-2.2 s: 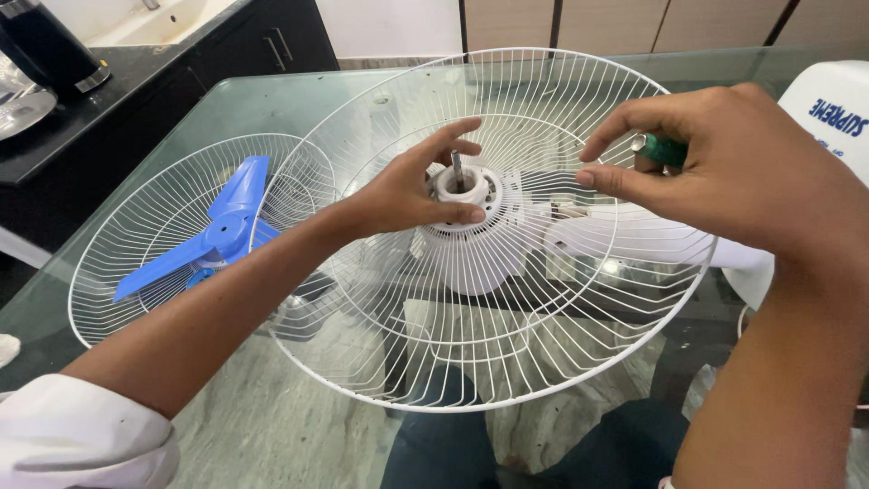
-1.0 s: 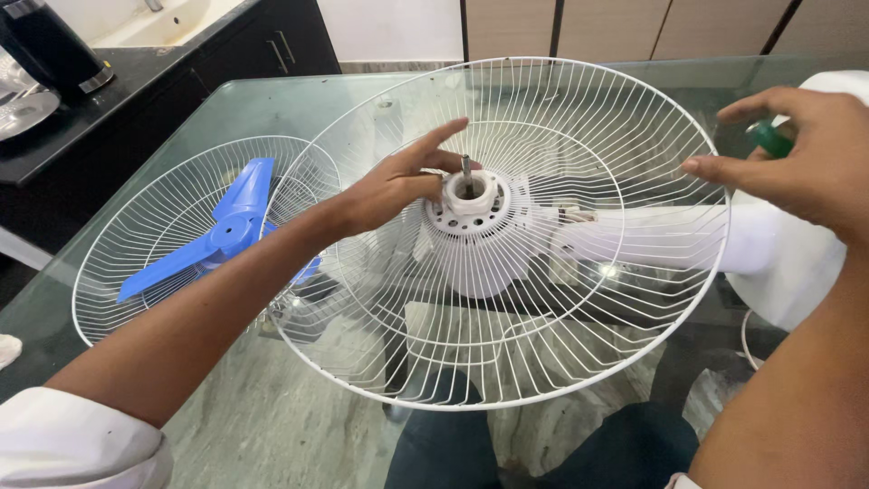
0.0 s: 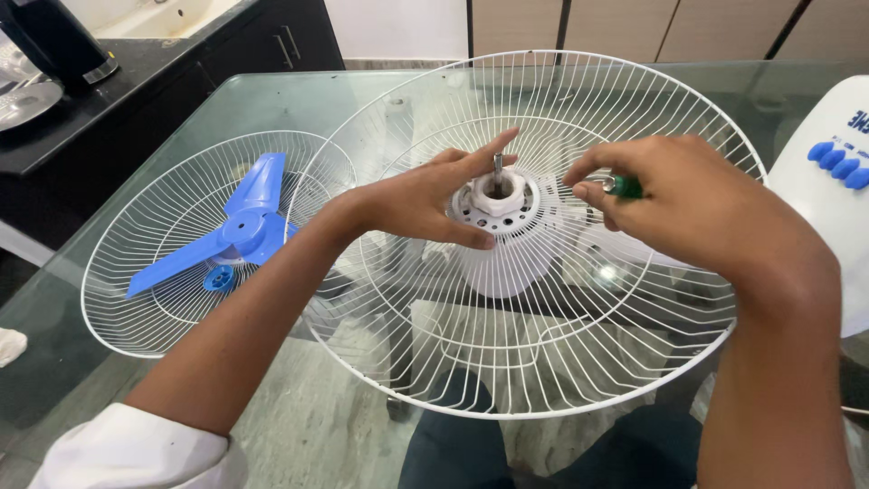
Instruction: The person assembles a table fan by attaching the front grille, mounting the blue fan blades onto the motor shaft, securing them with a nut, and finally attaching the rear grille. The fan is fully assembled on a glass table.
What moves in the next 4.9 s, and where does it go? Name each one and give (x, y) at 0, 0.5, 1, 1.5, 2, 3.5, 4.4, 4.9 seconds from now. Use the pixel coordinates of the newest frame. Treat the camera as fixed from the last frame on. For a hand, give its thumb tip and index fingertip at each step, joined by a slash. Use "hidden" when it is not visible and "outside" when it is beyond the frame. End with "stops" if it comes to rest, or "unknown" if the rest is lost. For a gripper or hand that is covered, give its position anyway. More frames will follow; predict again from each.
green-handled screwdriver: (623, 186) (628, 155) (625, 184) (638, 177) (656, 166) (654, 187) (665, 172) (664, 173)
left hand: (481, 245)/(499, 126) (471, 267)/(471, 196) (510, 239)/(498, 179) (503, 234)/(535, 174) (531, 213)/(538, 147) (489, 215)/(519, 174) (511, 220)/(512, 179) (503, 217)/(522, 171)
right hand: (602, 210)/(586, 184) (564, 148)/(578, 157) (577, 196)/(588, 186) (584, 186)/(599, 185) (603, 169)/(606, 170) (608, 201)/(600, 187) (626, 182)/(618, 168) (626, 180)/(623, 175)

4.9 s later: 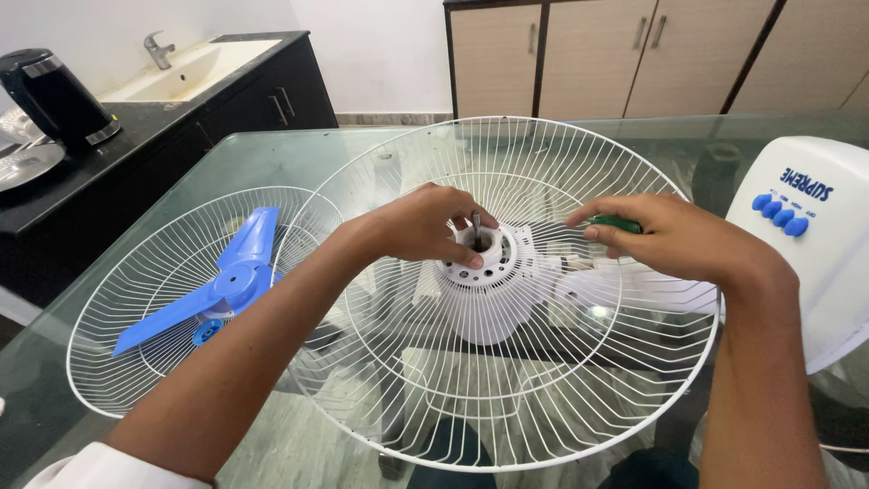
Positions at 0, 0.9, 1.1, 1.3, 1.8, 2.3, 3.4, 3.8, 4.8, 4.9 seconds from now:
left hand: (475, 268)/(491, 225) (466, 269)/(512, 202) (487, 271)/(497, 210) (495, 263)/(476, 239) (470, 269)/(515, 182) (497, 262)/(472, 246) (504, 256)/(446, 264) (498, 256)/(454, 262) (500, 262)/(463, 246) (500, 262)/(465, 244)

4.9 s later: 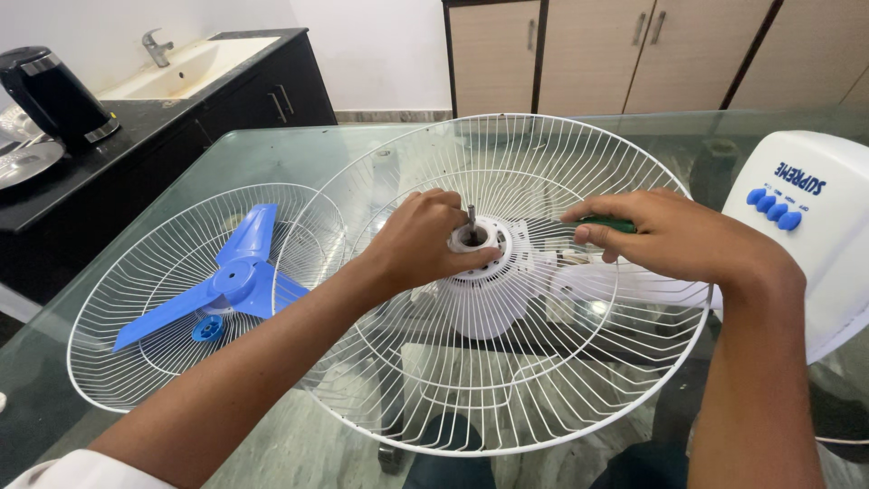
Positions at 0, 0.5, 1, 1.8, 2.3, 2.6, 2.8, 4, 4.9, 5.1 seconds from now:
blue three-blade fan propeller: (238, 278) (238, 278) (238, 278) (236, 275) (233, 269) (186, 242) (185, 187) (455, 143) (459, 187) (461, 190)
green-handled screwdriver: (607, 224) (609, 224) (610, 224) (613, 219) (611, 218) (616, 220) (610, 206) (629, 148) (606, 184) (610, 182)
left hand: (497, 257)/(462, 241) (496, 266)/(465, 237) (200, 188)/(212, 191) (246, 315)/(249, 279) (224, 307)/(221, 267) (180, 252)/(178, 235) (188, 216)/(182, 180) (385, 185)/(400, 146) (374, 219)/(378, 208) (378, 231)/(383, 218)
right hand: (578, 234)/(573, 214) (579, 233)/(573, 218) (576, 234)/(577, 218) (592, 233)/(580, 218) (576, 230)/(574, 215) (569, 231)/(570, 222) (580, 224)/(582, 213) (590, 183)/(574, 165) (565, 206)/(560, 173) (573, 209)/(560, 174)

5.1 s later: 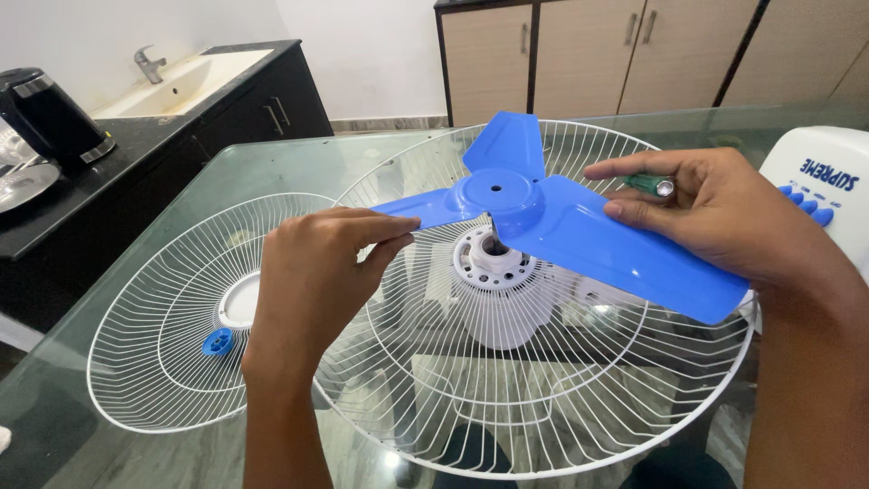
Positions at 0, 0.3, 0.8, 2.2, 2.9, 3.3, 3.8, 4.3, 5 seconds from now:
blue three-blade fan propeller: (497, 197) (497, 207) (497, 223) (499, 239) (496, 238) (496, 234) (488, 246) stops
small blue blade cap nut: (217, 342) (217, 342) (217, 342) (217, 342) hidden hidden (217, 251) (445, 227) (499, 270)
green-handled screwdriver: (649, 185) (645, 192) (627, 214) (645, 188) (638, 204) (587, 252) (590, 242) (609, 178) (623, 265)
left hand: (410, 242)/(415, 229) (410, 262)/(418, 249) (407, 282)/(419, 265) (356, 272)/(424, 216) (269, 248)/(249, 232) (248, 314)/(234, 304) (226, 250)/(214, 249) (483, 239)/(445, 210) (545, 304)/(505, 226)
right hand: (611, 214)/(593, 178) (602, 220)/(590, 186) (591, 244)/(581, 214) (617, 199)/(610, 181) (600, 246)/(610, 212) (555, 297)/(551, 254) (554, 277)/(553, 247) (578, 213)/(589, 200) (533, 258)/(527, 216)

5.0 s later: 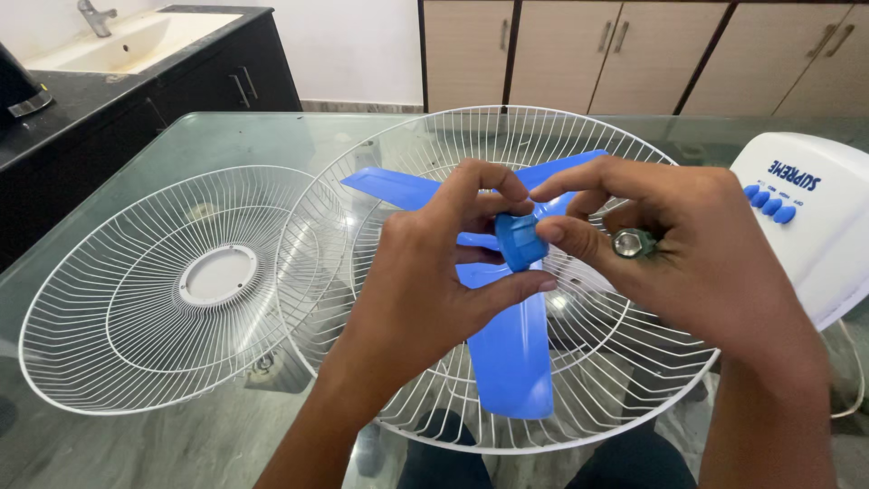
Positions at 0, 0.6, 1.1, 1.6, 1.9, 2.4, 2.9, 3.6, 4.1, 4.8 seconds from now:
small blue blade cap nut: (520, 239) (514, 186) (504, 193) (492, 199) stops
green-handled screwdriver: (634, 243) (573, 179) (538, 195) (525, 188) (532, 190) (556, 167) (544, 173) (543, 166) (528, 178) (532, 192)
left hand: (556, 279)/(519, 199) (470, 283)/(447, 206) (479, 314)/(452, 254) (479, 301)/(453, 220) (488, 299)/(457, 210) (487, 297)/(465, 241) (488, 298)/(466, 241) (487, 300)/(465, 252) (486, 302)/(465, 247) (487, 300)/(465, 241)
right hand: (544, 234)/(538, 192) (524, 194)/(519, 159) (516, 206)/(498, 174) (499, 208)/(477, 184) (508, 213)/(476, 186) (507, 180)/(495, 147) (497, 205)/(496, 178) (494, 205)/(497, 175) (517, 197)/(481, 193) (512, 208)/(481, 191)

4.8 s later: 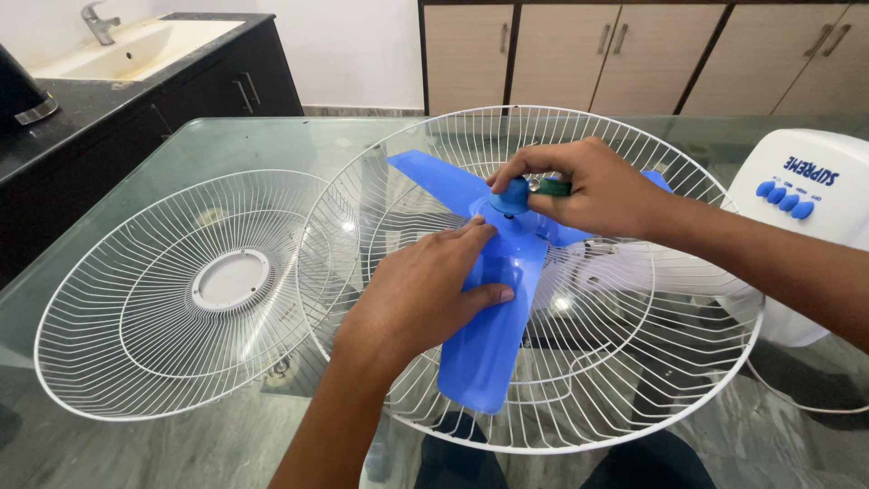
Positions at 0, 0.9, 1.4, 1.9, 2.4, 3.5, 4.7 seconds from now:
right hand: (530, 204)/(498, 188) (519, 203)/(497, 181) (508, 196)/(508, 173) (541, 197)/(514, 184) (523, 204)/(508, 185) (536, 193)/(516, 182) (505, 202)/(512, 179)

